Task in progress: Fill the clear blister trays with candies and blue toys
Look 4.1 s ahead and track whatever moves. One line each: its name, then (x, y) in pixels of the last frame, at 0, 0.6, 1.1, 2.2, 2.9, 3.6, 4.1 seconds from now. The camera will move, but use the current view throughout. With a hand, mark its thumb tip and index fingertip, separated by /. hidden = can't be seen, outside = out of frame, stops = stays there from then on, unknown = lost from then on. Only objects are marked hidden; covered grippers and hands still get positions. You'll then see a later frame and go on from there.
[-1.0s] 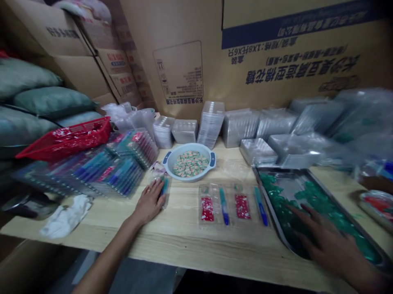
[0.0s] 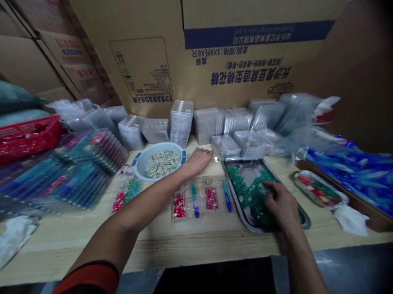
clear blister lid for green candies: (203, 159) (199, 156) (212, 174) (218, 190) (214, 189) (215, 190) (220, 179)
left hand: (208, 157)/(210, 157) (207, 151)/(206, 142) (216, 168)/(211, 162) (221, 181)/(215, 177) (222, 180)/(225, 177) (214, 182)/(221, 177) (220, 187)/(219, 166)
right hand: (267, 190)/(262, 183) (210, 210)/(200, 196) (233, 184)/(232, 182) (254, 180)/(255, 175) (224, 178)/(225, 178) (228, 180)/(222, 175) (235, 173)/(235, 170)

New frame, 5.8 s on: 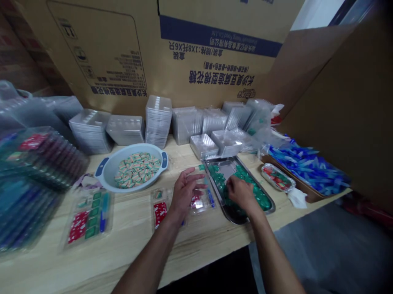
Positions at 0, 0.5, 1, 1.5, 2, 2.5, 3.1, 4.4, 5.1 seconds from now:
clear blister lid for green candies: (197, 190) (198, 189) (203, 192) (203, 194) (201, 192) (204, 195) (201, 193) (202, 187) (194, 185)
left hand: (199, 181)/(195, 169) (201, 181)/(189, 164) (209, 182)/(212, 182) (206, 185)/(212, 182) (205, 184)/(212, 181) (204, 186)/(209, 184) (202, 184)/(206, 184) (202, 188)/(208, 171) (197, 180)/(182, 162)
right hand: (232, 185)/(229, 184) (227, 182)/(227, 181) (213, 186)/(210, 180) (212, 182)/(210, 182) (210, 186)/(208, 182) (213, 187)/(209, 182) (211, 186)/(208, 185) (210, 182)/(210, 181) (231, 185)/(228, 183)

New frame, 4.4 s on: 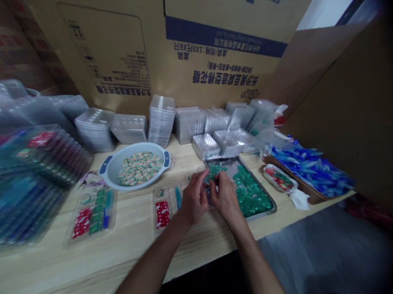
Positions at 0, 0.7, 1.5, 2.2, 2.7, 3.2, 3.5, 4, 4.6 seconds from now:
clear blister lid for green candies: (203, 186) (195, 185) (200, 183) (201, 183) (199, 180) (193, 181) (195, 182) (198, 180) (199, 178)
left hand: (203, 187)/(209, 170) (198, 179)/(184, 162) (200, 182)/(185, 166) (201, 182)/(186, 165) (203, 179)/(195, 169) (197, 175)/(189, 168) (198, 176)/(192, 169) (201, 181)/(196, 170) unknown
right hand: (211, 181)/(211, 181) (232, 185)/(228, 183) (213, 186)/(210, 176) (210, 186)/(210, 181) (224, 179)/(223, 172) (227, 183)/(224, 179) (227, 180)/(227, 180) (216, 184)/(215, 184) (211, 176)/(206, 172)

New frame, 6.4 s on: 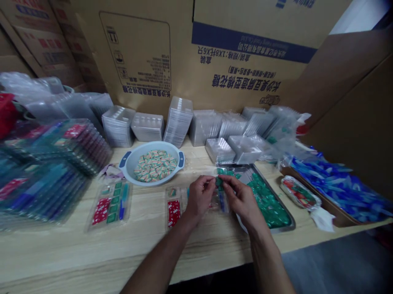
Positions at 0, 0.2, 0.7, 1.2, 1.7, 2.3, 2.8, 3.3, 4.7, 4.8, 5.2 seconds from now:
clear blister lid for green candies: (214, 191) (215, 190) (210, 182) (209, 178) (202, 180) (208, 185) (218, 185) (215, 188) (231, 195) (242, 205) (203, 210)
left hand: (216, 180)/(219, 181) (217, 180)/(218, 180) (204, 177)/(207, 169) (206, 177)/(200, 163) (201, 175)/(185, 160) (207, 179)/(197, 162) (222, 184)/(223, 180) (220, 180)/(219, 183) (224, 195)/(224, 184) (230, 206)/(231, 195) (179, 201)/(195, 209)
right hand: (223, 184)/(218, 178) (222, 182)/(222, 180) (224, 188)/(223, 186) (219, 190)/(216, 186) (238, 188)/(234, 182) (240, 184)/(244, 183) (224, 182)/(226, 182) (223, 190)/(217, 183) (243, 202)/(246, 181) (247, 206)/(247, 185) (222, 204)/(223, 193)

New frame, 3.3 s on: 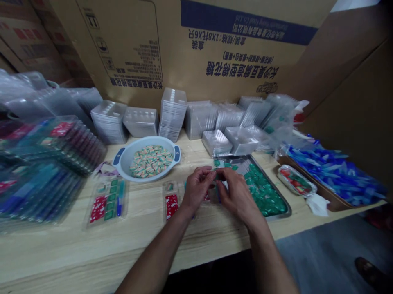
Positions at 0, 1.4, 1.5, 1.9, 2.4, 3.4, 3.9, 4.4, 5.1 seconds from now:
clear blister tray with red candies and blue toy: (174, 202) (174, 202) (174, 202) (174, 202) (174, 202) (145, 242) (104, 207) (102, 201) (94, 206)
clear blister lid for green candies: (211, 181) (227, 187) (238, 197) (198, 204) (173, 212) (144, 237) (105, 204) (104, 198) (95, 204)
left hand: (215, 172)/(215, 176) (220, 187)/(220, 176) (226, 197)/(227, 187) (174, 196)/(191, 202) (162, 199)/(157, 191) (141, 232)/(134, 217) (94, 206)/(100, 202) (119, 200)/(100, 197) (184, 177)/(189, 177)
right hand: (219, 182)/(213, 175) (239, 193)/(242, 172) (243, 196)/(243, 176) (218, 196)/(219, 185) (195, 217)/(198, 199) (172, 242)/(165, 227) (149, 243)/(137, 231) (166, 233)/(154, 219) (208, 204)/(206, 193)

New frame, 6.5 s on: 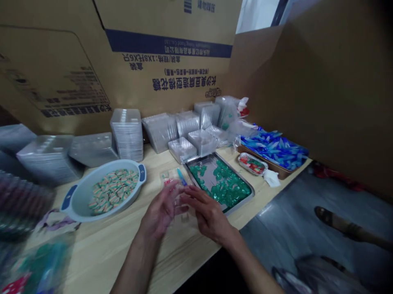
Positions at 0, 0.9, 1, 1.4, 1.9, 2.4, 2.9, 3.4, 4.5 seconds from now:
empty clear blister lid: (181, 206) (217, 234) (218, 235) (186, 219) (177, 177) (176, 178) (189, 178) (193, 174) (187, 181)
metal tray of green candies: (219, 181) (219, 181) (219, 181) (217, 193) stops
left hand: (173, 189)/(180, 183) (213, 228)/(218, 225) (214, 229)/(220, 232) (184, 202)/(191, 200) (175, 169)/(172, 164) (172, 169)/(164, 160) (186, 176)/(186, 165) (188, 176)/(186, 161) (191, 172)/(189, 171)
right hand: (198, 209)/(181, 198) (224, 191)/(221, 190) (225, 193)/(222, 195) (217, 185)/(212, 179) (198, 187)/(195, 186) (206, 174)/(200, 168) (203, 167)/(199, 165) (203, 171)/(199, 161) (195, 174)/(190, 169)

